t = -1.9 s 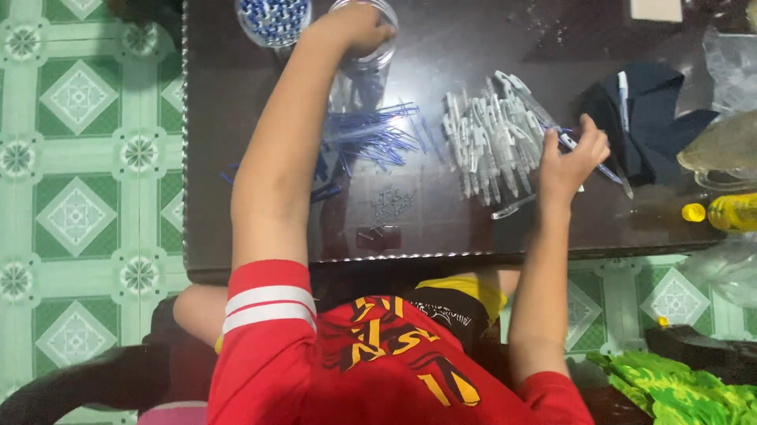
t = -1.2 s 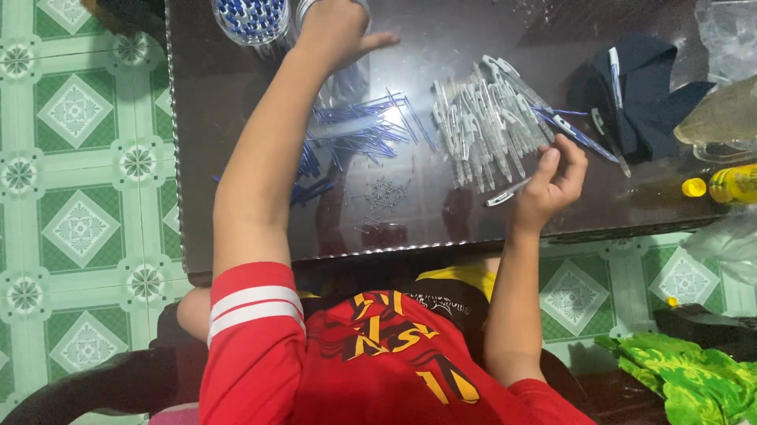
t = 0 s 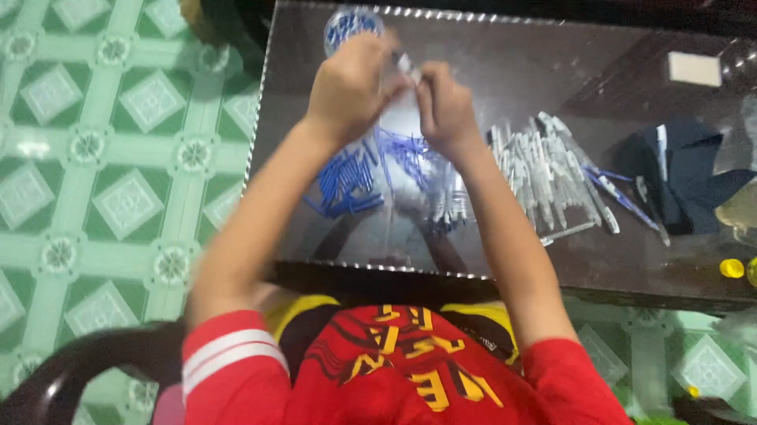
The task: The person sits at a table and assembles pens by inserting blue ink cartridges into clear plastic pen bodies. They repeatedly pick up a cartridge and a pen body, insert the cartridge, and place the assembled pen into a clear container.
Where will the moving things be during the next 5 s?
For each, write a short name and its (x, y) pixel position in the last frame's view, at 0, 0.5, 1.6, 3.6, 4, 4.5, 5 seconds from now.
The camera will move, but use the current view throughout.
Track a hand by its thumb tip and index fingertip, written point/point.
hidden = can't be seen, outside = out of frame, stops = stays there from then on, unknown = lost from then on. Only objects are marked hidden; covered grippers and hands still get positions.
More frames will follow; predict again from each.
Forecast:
clear plastic jar: (435, 177) (435, 177) (472, 129) (432, 92) stops
clear pen with white clip: (406, 68) (524, 52) (454, 255) hidden (516, 218) (463, 279) (424, 301)
left hand: (412, 80)/(396, 51) (462, 256)/(459, 214) (466, 147)/(463, 127) (453, 117)/(473, 126) (508, 200)/(523, 188) (434, 270)/(441, 265) (392, 306)/(393, 300)
right hand: (420, 86)/(420, 77) (516, 68)/(518, 56) (478, 240)/(505, 238) unknown

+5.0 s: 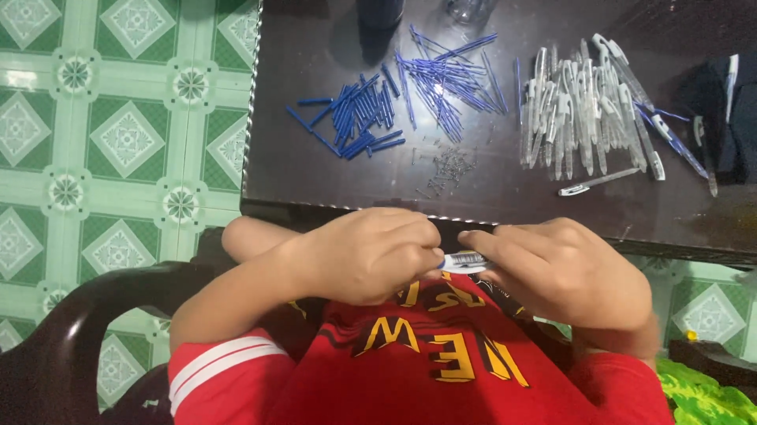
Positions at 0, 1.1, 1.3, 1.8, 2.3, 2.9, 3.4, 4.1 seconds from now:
clear pen with white clip: (473, 262) (508, 244) (520, 225) (494, 211) (483, 165) (463, 90) (488, 106) (499, 147)
short blue pen tube: hidden (463, 247) (466, 224) (467, 209) (358, 127) hidden hidden hidden
left hand: (432, 265)/(433, 259) (444, 237)/(420, 252) (443, 209)/(419, 236) (458, 196)/(441, 211) (364, 121)/(360, 143) (382, 113)/(376, 108) (493, 97)/(493, 99) (434, 82)/(433, 77)
right hand: (486, 264)/(473, 237) (516, 239)/(511, 223) (523, 221)/(519, 216) (497, 210)/(488, 200) (484, 163)/(469, 147) (458, 94)/(450, 87) (507, 103)/(504, 110) (489, 154)/(478, 145)

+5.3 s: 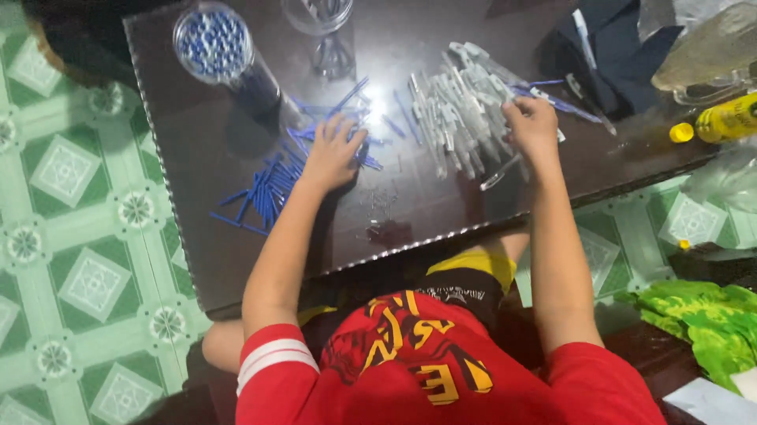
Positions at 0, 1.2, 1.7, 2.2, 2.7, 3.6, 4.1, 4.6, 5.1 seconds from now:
clear pen with white clip: hidden hidden outside (353, 204) (346, 250) (339, 302) (309, 274) (313, 294) (304, 306)
left hand: (352, 161)/(365, 132) (323, 18)/(322, 27) outside (375, 198)/(376, 189) (355, 242)/(366, 243) (351, 296)/(360, 290) (316, 259)/(328, 257) (327, 288)/(333, 291) (300, 296)/(326, 326)
right hand: (501, 106)/(504, 107) (561, 166)/(559, 159) (470, 140)/(485, 115) (435, 175)/(437, 215) (444, 259)/(436, 247) (449, 275)/(434, 276) (388, 266)/(389, 257) (372, 233)/(390, 257) (386, 288)/(390, 285)

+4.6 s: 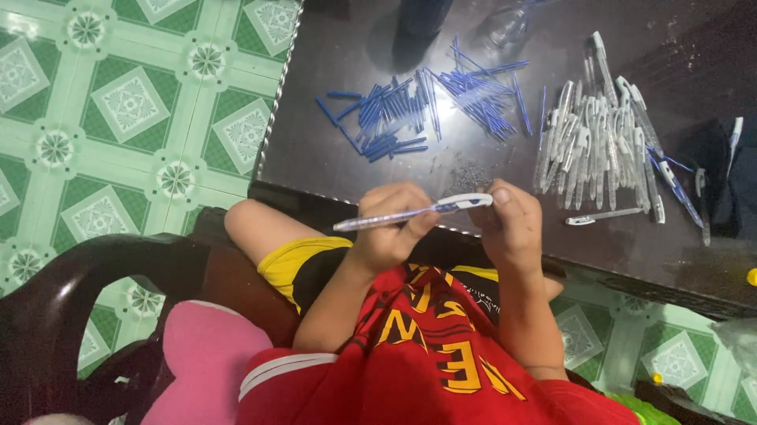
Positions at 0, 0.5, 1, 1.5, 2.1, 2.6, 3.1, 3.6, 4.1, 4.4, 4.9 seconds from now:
clear pen with white clip: (412, 214) (411, 217) (412, 193) (377, 162) (363, 159) (357, 157) (357, 167) (358, 193) (331, 199) (320, 160) (350, 160)
short blue pen tube: hidden hidden hidden hidden hidden hidden (431, 174) (447, 198) (466, 193) (440, 115) (462, 141)
thin blue ink cartridge: hidden hidden hidden hidden hidden hidden hidden hidden (420, 202) (417, 182) (414, 160)
left hand: (443, 214)/(437, 221) (421, 205)/(420, 246) (402, 168)/(422, 202) (390, 140)/(397, 159) (393, 155)/(393, 153) (386, 148)/(386, 156) (377, 159)/(404, 169) (388, 187)/(414, 192) (362, 191)/(391, 189) (335, 152)/(360, 155) (366, 150)/(388, 153)
right hand: (503, 191)/(496, 223) (513, 242)/(495, 246) (491, 213)/(487, 207) (426, 180)/(428, 180) (408, 178)/(399, 166) (405, 169)/(403, 164) (433, 169)/(445, 154) (449, 188)/(459, 184) (479, 176)/(480, 165) (430, 114)/(428, 114) (426, 155)/(426, 166)

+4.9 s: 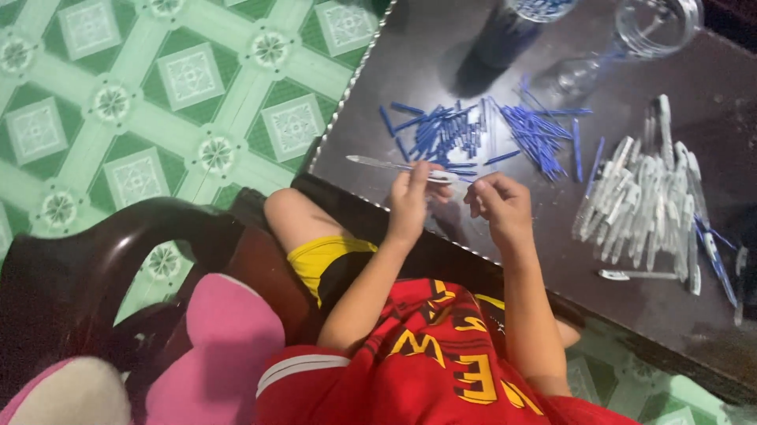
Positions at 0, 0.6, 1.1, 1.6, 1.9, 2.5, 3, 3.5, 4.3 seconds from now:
clear pen with white clip: (402, 168) (413, 163) (415, 162) (412, 162) (419, 168) (372, 168) (400, 178) (420, 183) (456, 208)
short blue pen tube: (502, 157) (502, 157) (502, 157) (502, 157) (502, 157) (474, 153) hidden hidden hidden
thin blue ink cartridge: (464, 181) (495, 183) (524, 183) (576, 132) hidden hidden hidden hidden hidden
left hand: (420, 162)/(439, 168) (421, 154)/(441, 163) (426, 154)/(442, 162) (422, 154)/(437, 163) (429, 158)/(444, 166) (381, 158)/(399, 165) (408, 168)/(422, 175) (435, 182)/(441, 190) (470, 209)/(470, 215)
right hand: (478, 178)/(474, 188) (532, 186)/(530, 192) (554, 186)/(551, 190) (566, 143)/(567, 142) (532, 182)/(537, 163) (475, 157)/(473, 152) (443, 201)/(445, 185) (459, 214)/(463, 212) (496, 218)/(506, 204)

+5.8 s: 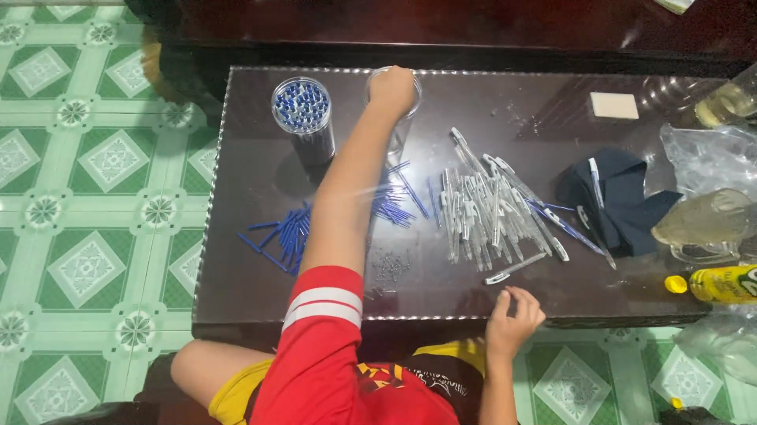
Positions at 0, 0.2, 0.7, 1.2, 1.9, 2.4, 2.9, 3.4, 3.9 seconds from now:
clear pen with white clip: hidden hidden hidden hidden (382, 90) (388, 62) (437, 255) (400, 314) (402, 296)
left hand: (401, 91)/(405, 93) (400, 94)/(403, 92) (393, 91)/(401, 91) (392, 90)/(400, 91) (378, 65)/(381, 64) (372, 26)/(370, 32) (421, 240)/(427, 239) (376, 317)/(377, 311) (346, 294)/(342, 329)
right hand: (508, 293)/(508, 290) (511, 296)/(510, 293) (504, 297)/(501, 294) (503, 297)/(500, 294) (492, 289)/(488, 286) (484, 288)/(480, 285) (443, 294)/(473, 271) (406, 323)/(395, 311) (377, 312)/(366, 300)

